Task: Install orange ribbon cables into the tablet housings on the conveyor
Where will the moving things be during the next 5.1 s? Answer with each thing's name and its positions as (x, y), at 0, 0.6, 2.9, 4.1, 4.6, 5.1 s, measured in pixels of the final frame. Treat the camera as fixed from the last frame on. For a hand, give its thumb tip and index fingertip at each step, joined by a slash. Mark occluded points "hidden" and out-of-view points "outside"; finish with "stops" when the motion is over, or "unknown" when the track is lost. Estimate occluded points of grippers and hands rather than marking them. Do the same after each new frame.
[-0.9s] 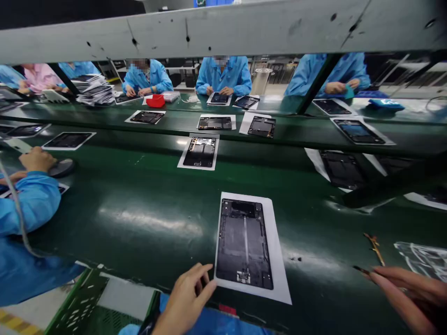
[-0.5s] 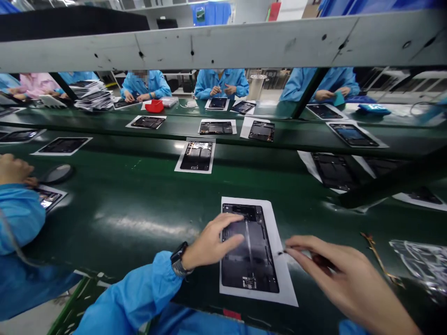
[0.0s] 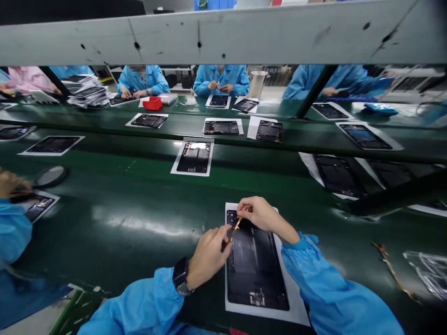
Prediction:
orange ribbon cable: (237, 226) (233, 228) (229, 221) (218, 255) (218, 264) (219, 253)
left hand: (229, 244)/(233, 230) (229, 245)/(233, 235) (228, 222)/(222, 219) (210, 273)/(215, 260) (206, 281)/(210, 269) (210, 276)/(210, 281)
right hand: (239, 213)/(238, 216) (235, 215)/(234, 218) (412, 260)/(406, 260) (268, 256)/(269, 257) (266, 261)/(265, 263) (262, 262)/(262, 263)

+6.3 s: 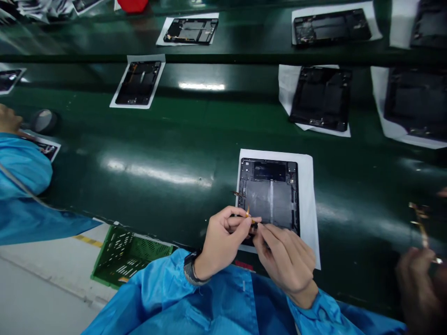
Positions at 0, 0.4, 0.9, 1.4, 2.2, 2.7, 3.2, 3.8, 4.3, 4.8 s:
orange ribbon cable: (247, 211) (249, 211) (247, 210) (250, 212) (252, 209) (254, 209) (256, 213) (259, 214) (262, 213) (263, 213)
left hand: (254, 218)/(249, 218) (256, 216)/(252, 218) (251, 216)/(253, 214) (252, 223)/(259, 219) (254, 221)/(258, 218) (257, 221)/(261, 218) (257, 226)/(263, 221) (261, 227)/(266, 221) (264, 226)/(267, 221) (266, 228)/(272, 223)
right hand: (258, 235)/(254, 228) (260, 235)/(256, 227) (268, 232)/(270, 225) (259, 226)/(257, 225) (260, 229)/(258, 227) (263, 229)/(260, 227) (264, 234)/(262, 227) (267, 234)/(266, 227) (270, 236)/(269, 228) (272, 235)/(272, 227)

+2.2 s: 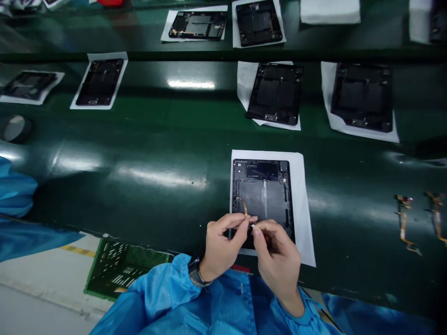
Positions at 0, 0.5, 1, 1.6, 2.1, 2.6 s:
orange ribbon cable: (246, 211) (248, 211) (250, 215) (253, 216) (256, 214) (258, 215)
left hand: (248, 223)/(252, 220) (251, 223)/(255, 219) (252, 229)/(258, 223) (256, 229)/(260, 223) (259, 227)/(262, 223) (261, 229)/(266, 224)
right hand: (255, 231)/(253, 229) (258, 231)/(255, 228) (259, 235)/(257, 229) (262, 236)/(260, 228) (265, 237)/(263, 229) (268, 236)/(267, 229)

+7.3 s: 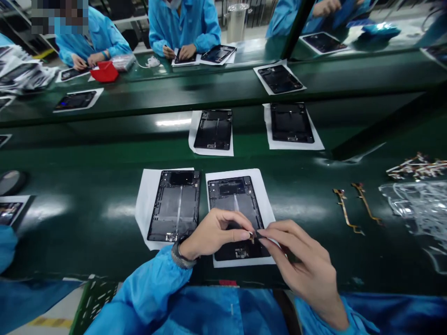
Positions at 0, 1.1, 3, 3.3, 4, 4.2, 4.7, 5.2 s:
orange ribbon cable: (252, 236) (251, 241) (238, 248) (234, 245) (229, 225) (233, 226) stops
left hand: (254, 237)/(256, 234) (253, 242)/(255, 240) (241, 245)/(242, 250) (231, 235)/(234, 240) (230, 211)/(235, 221) (234, 221)/(240, 221) (241, 232)/(242, 227) (236, 228)/(239, 223)
right hand: (266, 241)/(259, 232) (262, 242)/(251, 239) (444, 186)/(442, 195) outside (235, 218)/(231, 217) (236, 216)/(237, 220) (248, 216)/(253, 223) (238, 225)/(240, 231)

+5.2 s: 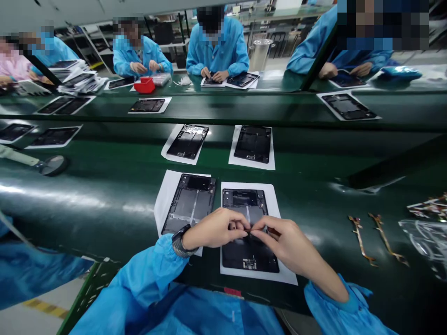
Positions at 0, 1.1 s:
orange ribbon cable: (249, 233) (245, 223)
left hand: (251, 233)/(254, 229) (248, 231)/(251, 238)
right hand: (253, 231)/(254, 237) (251, 213)/(246, 215)

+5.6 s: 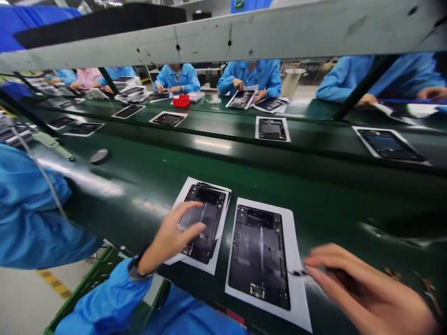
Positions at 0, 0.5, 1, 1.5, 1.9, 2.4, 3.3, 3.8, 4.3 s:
orange ribbon cable: (299, 273) (245, 221) stops
left hand: (201, 223)/(200, 206) (231, 235)/(238, 230) (236, 233)/(239, 234) (241, 235)/(244, 235) (238, 236)/(240, 237) (241, 241)/(243, 240) (244, 245)/(245, 239) (232, 242)/(244, 237) (223, 238)/(242, 241)
right hand: (312, 278)/(310, 268) (252, 211)/(250, 214) (244, 209)/(244, 209) (244, 211)/(249, 207) (244, 214)/(247, 207) (245, 211)/(251, 206) (247, 209)/(252, 204) (265, 235)/(267, 239) (252, 241)/(248, 242)

